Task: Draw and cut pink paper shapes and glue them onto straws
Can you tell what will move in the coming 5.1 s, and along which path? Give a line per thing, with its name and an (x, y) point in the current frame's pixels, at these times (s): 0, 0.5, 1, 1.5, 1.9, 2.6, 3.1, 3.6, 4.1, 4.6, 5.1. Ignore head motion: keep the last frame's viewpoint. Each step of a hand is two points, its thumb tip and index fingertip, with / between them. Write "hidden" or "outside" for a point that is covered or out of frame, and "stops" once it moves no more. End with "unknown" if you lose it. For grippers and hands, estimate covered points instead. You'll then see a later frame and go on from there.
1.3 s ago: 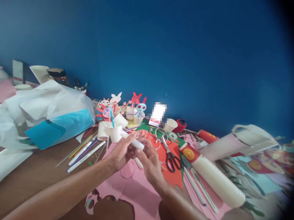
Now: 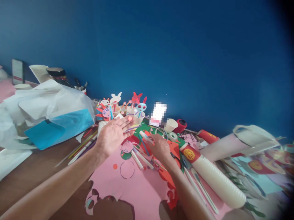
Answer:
white glue stick: (147, 137) (147, 140) (149, 143) (149, 143) (149, 143) (149, 143) (149, 143) hidden hidden hidden hidden
pink paper circle: (127, 169) (127, 169) (127, 169) (127, 169) (127, 169) (127, 169) (128, 170) (139, 151) (146, 148) stops
small red paper dot: (130, 119) (133, 123) (142, 136) (143, 137) (145, 136) (145, 137) (145, 137) (142, 142) (143, 141) stops
left hand: (120, 117)/(131, 117) (125, 122)/(134, 122) (134, 133)/(143, 135) (135, 136)/(144, 136) (137, 137)/(144, 135) (125, 165)/(122, 162) (122, 165)/(121, 165) (136, 149)/(133, 148) (144, 145)/(143, 144) (145, 143)/(145, 145) (147, 142)/(148, 142)
right hand: (150, 140)/(149, 138) (150, 142)/(150, 141) (145, 141)/(145, 138) (145, 139)/(145, 140) (150, 137)/(148, 139) (149, 136)/(148, 138) (148, 137)/(147, 140) (144, 142)/(144, 144) (146, 141)/(145, 144) (148, 142)/(147, 145) (148, 140)/(147, 142)

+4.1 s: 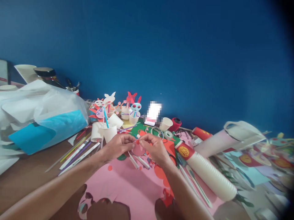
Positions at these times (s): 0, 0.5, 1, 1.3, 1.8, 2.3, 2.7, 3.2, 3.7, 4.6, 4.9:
right hand: (141, 141)/(139, 144) (142, 141)/(141, 145) (142, 140)/(141, 142) (142, 140)/(141, 142) (142, 141)/(140, 142) (142, 141)/(140, 143) (142, 141)/(140, 143) (145, 139)/(143, 134) (141, 138)/(141, 142) (141, 138)/(139, 141) (140, 139)/(139, 144)

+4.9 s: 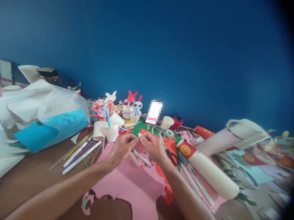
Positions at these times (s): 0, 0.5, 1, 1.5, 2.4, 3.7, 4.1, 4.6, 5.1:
pink paper circle: (140, 145) (137, 135) (138, 133) (125, 151) (124, 164) stops
small red paper dot: (137, 135) (134, 130) (136, 129) (122, 150) (120, 163) stops
small red paper dot: (112, 166) (112, 166) (112, 166) (112, 166) (111, 168) hidden (136, 136) (127, 133) (124, 129)
left hand: (141, 139)/(137, 144) (134, 131)/(132, 135) (131, 130)/(134, 132) (117, 121)/(120, 123) (107, 166)/(110, 166) (131, 144)/(139, 140) (135, 138)/(136, 135) (128, 131)/(127, 133) (125, 128)/(124, 130)
right hand: (141, 137)/(141, 142) (142, 134)/(142, 139) (143, 133)/(144, 139) (133, 149)/(133, 152) (133, 153)/(133, 155) (136, 140)/(137, 146) (139, 136)/(139, 140) (146, 133)/(144, 136) (148, 136)/(145, 138)

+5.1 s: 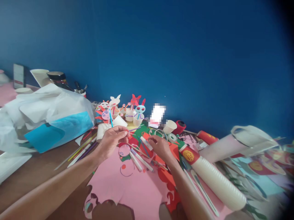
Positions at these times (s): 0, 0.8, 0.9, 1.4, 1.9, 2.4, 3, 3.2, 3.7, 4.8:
white glue stick: (147, 143) (147, 142) (146, 139) (136, 140) (153, 135) (155, 141) (146, 150) (146, 150) (151, 140) (144, 146)
small red paper dot: (128, 133) hidden hidden hidden hidden (134, 143) (134, 141) (134, 140) (134, 138) hidden
left hand: (129, 132)/(127, 133) (129, 134)/(128, 136) (129, 134)/(128, 135) (138, 147)/(139, 148) (138, 144)/(138, 147) (136, 144)/(135, 141) (137, 142)/(139, 144) (137, 143)/(141, 143) (135, 139)/(134, 140) (137, 143)/(141, 138)
right hand: (151, 140)/(148, 142) (149, 143)/(150, 144) (149, 141)/(149, 141) (137, 146)/(137, 142) (153, 139)/(154, 134) (156, 142)/(154, 139) (144, 154)/(140, 145) (144, 153)/(140, 144) (150, 145)/(151, 139) (145, 149)/(142, 142)

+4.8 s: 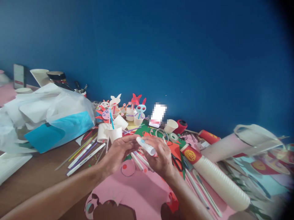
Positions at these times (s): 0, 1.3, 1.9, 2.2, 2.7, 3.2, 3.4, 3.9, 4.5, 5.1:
right hand: (146, 149)/(143, 142) (145, 147)/(144, 139) (147, 145)/(146, 137) (146, 146)/(145, 139) (146, 146)/(145, 139) (148, 144)/(146, 137) (146, 145)/(145, 138) (147, 145)/(145, 138) (146, 145)/(145, 139) (148, 143)/(147, 137)

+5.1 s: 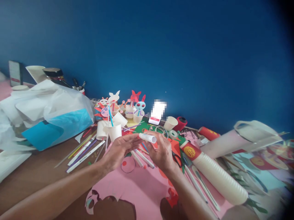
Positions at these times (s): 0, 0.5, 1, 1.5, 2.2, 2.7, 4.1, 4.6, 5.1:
white glue stick: (147, 137) (145, 140) (145, 139) (146, 137) (148, 130) (130, 144) (127, 143) stops
left hand: (137, 142)/(141, 135) (137, 141)/(142, 136) (136, 140)/(140, 135) (137, 142)/(141, 137) (136, 138)/(138, 136) (135, 137)/(139, 134) (135, 135)/(139, 129) (133, 134)/(138, 128) (133, 134)/(139, 128)
right hand: (147, 140)/(146, 134) (145, 142)/(143, 136) (145, 141)/(144, 136) (146, 140)/(145, 134) (149, 135)/(151, 134) (131, 148)/(133, 145) (139, 142)/(129, 156) (136, 144)/(128, 155) (134, 146)/(130, 153)

